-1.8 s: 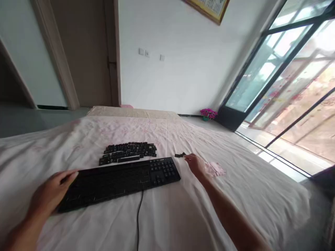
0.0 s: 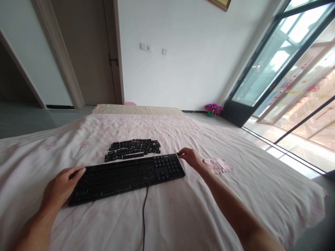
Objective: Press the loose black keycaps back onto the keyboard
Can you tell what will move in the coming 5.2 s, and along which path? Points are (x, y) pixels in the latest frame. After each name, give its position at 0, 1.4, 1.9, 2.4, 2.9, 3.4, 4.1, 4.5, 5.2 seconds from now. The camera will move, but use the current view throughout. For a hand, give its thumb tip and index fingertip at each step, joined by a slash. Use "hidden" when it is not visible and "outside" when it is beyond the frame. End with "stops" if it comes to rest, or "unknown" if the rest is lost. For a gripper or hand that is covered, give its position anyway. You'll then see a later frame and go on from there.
wide black keycap: (178, 153) (173, 175) (173, 175) (173, 175) (172, 175) (172, 175) (173, 175) stops
right hand: (181, 156)/(180, 154) (175, 176)/(172, 178) (176, 178)/(172, 179) (176, 176)/(173, 177) (176, 175)/(172, 176) (177, 179)/(170, 177) (177, 177)/(171, 177) (179, 181)/(170, 177) (189, 152)/(186, 152)

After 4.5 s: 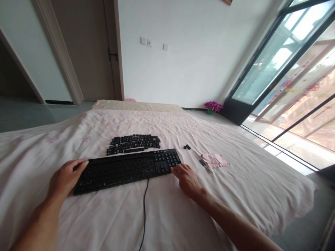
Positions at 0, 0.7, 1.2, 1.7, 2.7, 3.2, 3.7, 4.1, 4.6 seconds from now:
small black keycap: (185, 147) (185, 146) (184, 146) (182, 152) (178, 165) stops
right hand: (178, 173)/(170, 170) (188, 148)/(185, 147) (188, 146)/(185, 148) (185, 152)/(183, 153) (180, 167)/(177, 167) (182, 168)/(176, 169) (187, 172)/(176, 168) (191, 149)/(186, 146) (190, 147)/(188, 148)

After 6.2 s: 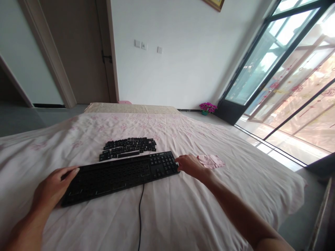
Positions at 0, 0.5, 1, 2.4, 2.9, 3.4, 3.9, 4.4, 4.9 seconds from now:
black keyboard: (127, 176) (127, 176) (127, 176) (127, 176) (127, 176) (128, 176) (132, 173) (146, 167) (147, 166)
left hand: (77, 169)/(76, 170) (77, 168)/(76, 169) (77, 169)/(76, 169) (77, 169)/(76, 169) (77, 169)/(76, 169) (77, 169)/(77, 169) (81, 172)/(81, 162) (106, 167)/(103, 158) (91, 173)/(90, 164)
right hand: (179, 169)/(177, 165) (178, 171)/(177, 168) (179, 170)/(179, 169) (177, 176)/(175, 165) (180, 176)/(177, 163) (182, 175)/(177, 165) (179, 164)/(178, 157) (183, 159)/(185, 153) (182, 160)/(184, 152)

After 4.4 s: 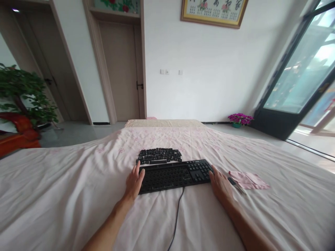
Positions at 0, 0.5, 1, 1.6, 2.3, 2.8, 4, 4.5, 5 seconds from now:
left hand: (143, 170)/(140, 162) (133, 172)/(132, 166) (132, 173)/(131, 166) (133, 173)/(131, 166) (136, 175)/(137, 170) (143, 179)/(144, 169) (134, 173)/(137, 166) (132, 172)/(135, 167) (131, 171)/(134, 168)
right hand: (211, 172)/(212, 166) (210, 174)/(212, 166) (209, 173)/(211, 166) (207, 175)/(209, 166) (206, 176)/(208, 167) (206, 176)/(208, 168) (207, 176)/(208, 166) (167, 160)/(163, 158) (144, 148)/(142, 149)

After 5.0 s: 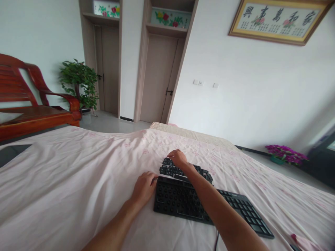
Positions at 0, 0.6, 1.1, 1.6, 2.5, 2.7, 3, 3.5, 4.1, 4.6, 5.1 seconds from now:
small black keycap: hidden (166, 157) (164, 155) (161, 176) (158, 177) (159, 178) (159, 178) (158, 179) hidden hidden hidden
right hand: (171, 157)/(168, 157) (167, 156)/(165, 156) (165, 155)/(163, 156) (164, 175)/(161, 175) (161, 176)/(161, 180) (161, 176)/(160, 180) (161, 176)/(161, 181) (164, 182)/(159, 178) (165, 186)/(159, 178) (172, 187)/(164, 171) (171, 187)/(164, 170)

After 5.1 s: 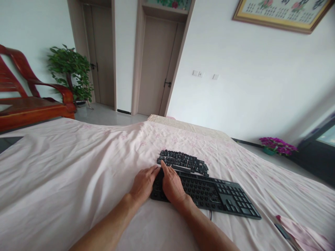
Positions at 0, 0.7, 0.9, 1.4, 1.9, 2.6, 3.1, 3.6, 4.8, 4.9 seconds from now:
small black keycap: hidden hidden hidden hidden hidden (165, 149) (164, 148) (163, 164) (165, 170) (165, 170)
right hand: (168, 176)/(161, 161) (167, 176)/(160, 163) (167, 174)/(161, 163) (172, 151)/(166, 149) (170, 150)/(165, 149) (167, 147)/(166, 148) (167, 148)/(165, 149) (165, 162)/(161, 162) (166, 169)/(162, 169) (166, 169)/(162, 169)

